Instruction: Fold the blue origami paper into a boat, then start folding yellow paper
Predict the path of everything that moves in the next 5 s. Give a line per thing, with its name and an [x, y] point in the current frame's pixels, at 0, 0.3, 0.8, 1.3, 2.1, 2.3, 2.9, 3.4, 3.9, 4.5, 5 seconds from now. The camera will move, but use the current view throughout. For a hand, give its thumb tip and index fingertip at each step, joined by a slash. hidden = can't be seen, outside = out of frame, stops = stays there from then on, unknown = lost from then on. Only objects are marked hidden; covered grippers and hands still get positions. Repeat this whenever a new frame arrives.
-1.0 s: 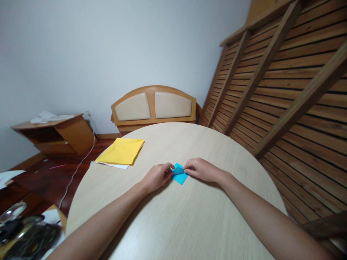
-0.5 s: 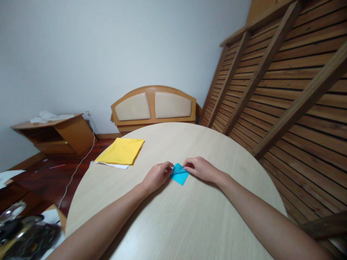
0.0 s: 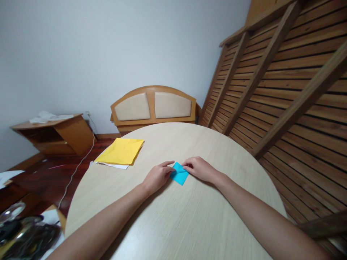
blue origami paper: [179, 173] [180, 175] [180, 175] [180, 176] [180, 175] [181, 175] [180, 175] [180, 175] [180, 175] [179, 168] [177, 164]
left hand: [170, 172]/[176, 173] [170, 173]/[178, 172] [170, 175]/[179, 173] [175, 183]/[181, 177] [175, 183]/[180, 175] [176, 183]/[182, 175] [172, 180]/[177, 178] [172, 180]/[177, 177] [171, 180]/[177, 178] [168, 171]/[173, 169] [169, 165]/[171, 164]
right hand: [183, 168]/[183, 171] [183, 169]/[181, 172] [182, 169]/[178, 170] [181, 172]/[177, 171] [190, 176]/[187, 178] [188, 177]/[185, 180] [191, 173]/[188, 174] [189, 173]/[186, 172] [185, 172]/[180, 173] [186, 167]/[182, 168] [183, 164]/[184, 166]

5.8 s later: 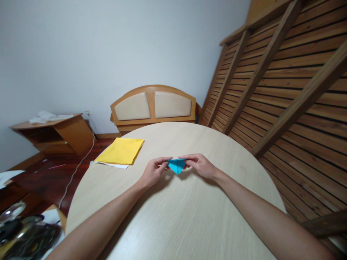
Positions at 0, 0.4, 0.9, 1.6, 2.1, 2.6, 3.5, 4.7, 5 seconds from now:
blue origami paper: [176, 165] [176, 165] [177, 168] [176, 168] [177, 167] [178, 168] [179, 165] [178, 174] [178, 175]
left hand: [169, 162]/[174, 159] [171, 161]/[172, 162] [174, 165]/[172, 171] [171, 165]/[176, 162] [172, 166]/[174, 160] [174, 166]/[174, 161] [175, 167]/[172, 168] [179, 172]/[173, 179] [178, 171]/[175, 176]
right hand: [184, 162]/[176, 159] [181, 163]/[174, 161] [178, 165]/[180, 169] [182, 166]/[172, 163] [183, 165]/[174, 164] [181, 168]/[172, 165] [178, 168]/[178, 164] [176, 170]/[179, 170] [176, 169]/[179, 172]

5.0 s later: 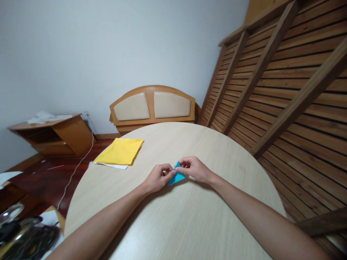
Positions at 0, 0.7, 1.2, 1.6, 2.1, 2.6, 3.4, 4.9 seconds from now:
blue origami paper: [177, 176] [179, 182] [175, 171] [175, 161] [176, 159] [174, 169] [174, 166] [173, 163]
left hand: [177, 171]/[174, 177] [180, 178]/[173, 183] [175, 167]/[172, 174] [174, 164]/[173, 168] [177, 169]/[176, 170] [176, 166]/[173, 172] [175, 165]/[173, 168] [174, 164]/[174, 156]
right hand: [175, 170]/[178, 172] [176, 164]/[177, 169] [174, 168]/[175, 171] [176, 164]/[174, 164] [179, 160]/[176, 159] [177, 166]/[172, 164] [178, 161]/[177, 161] [174, 167]/[173, 160]

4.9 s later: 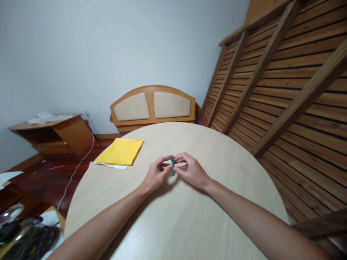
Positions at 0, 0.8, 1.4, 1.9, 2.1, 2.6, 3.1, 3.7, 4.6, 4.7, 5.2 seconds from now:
left hand: [174, 165]/[174, 157] [174, 165]/[175, 157] [170, 164]/[174, 156] [169, 164]/[174, 157] [170, 164]/[174, 158] [170, 161]/[171, 157] [172, 163]/[172, 159] [171, 163]/[170, 158] [171, 163]/[170, 159] [171, 163]/[170, 158] [172, 163]/[169, 163]
right hand: [174, 168]/[173, 161] [174, 168]/[173, 159] [176, 166]/[172, 159] [180, 164]/[172, 161] [180, 165]/[172, 162] [182, 165]/[171, 165] [182, 166]/[172, 167] [174, 169]/[174, 154] [173, 171]/[174, 154] stops

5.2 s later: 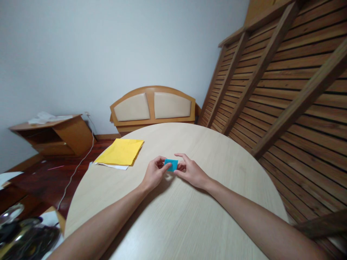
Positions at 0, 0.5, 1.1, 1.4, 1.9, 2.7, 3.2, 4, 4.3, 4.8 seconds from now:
blue origami paper: [171, 165] [171, 166] [175, 169] stops
left hand: [172, 163]/[169, 163] [168, 159]/[168, 166] [174, 166]/[175, 169] [175, 167]/[174, 172] [174, 167]/[175, 171] [176, 174]/[174, 176] [176, 169]/[177, 171] [174, 166]/[176, 170] [173, 167]/[175, 169] [172, 169]/[175, 170]
right hand: [175, 172]/[173, 156] [175, 173]/[175, 169] [174, 170]/[176, 172] [174, 170]/[174, 173] [174, 168]/[174, 170] [175, 167]/[176, 169] [174, 168]/[175, 169] [177, 167]/[176, 167] [178, 168]/[177, 168] [178, 169]/[178, 170]

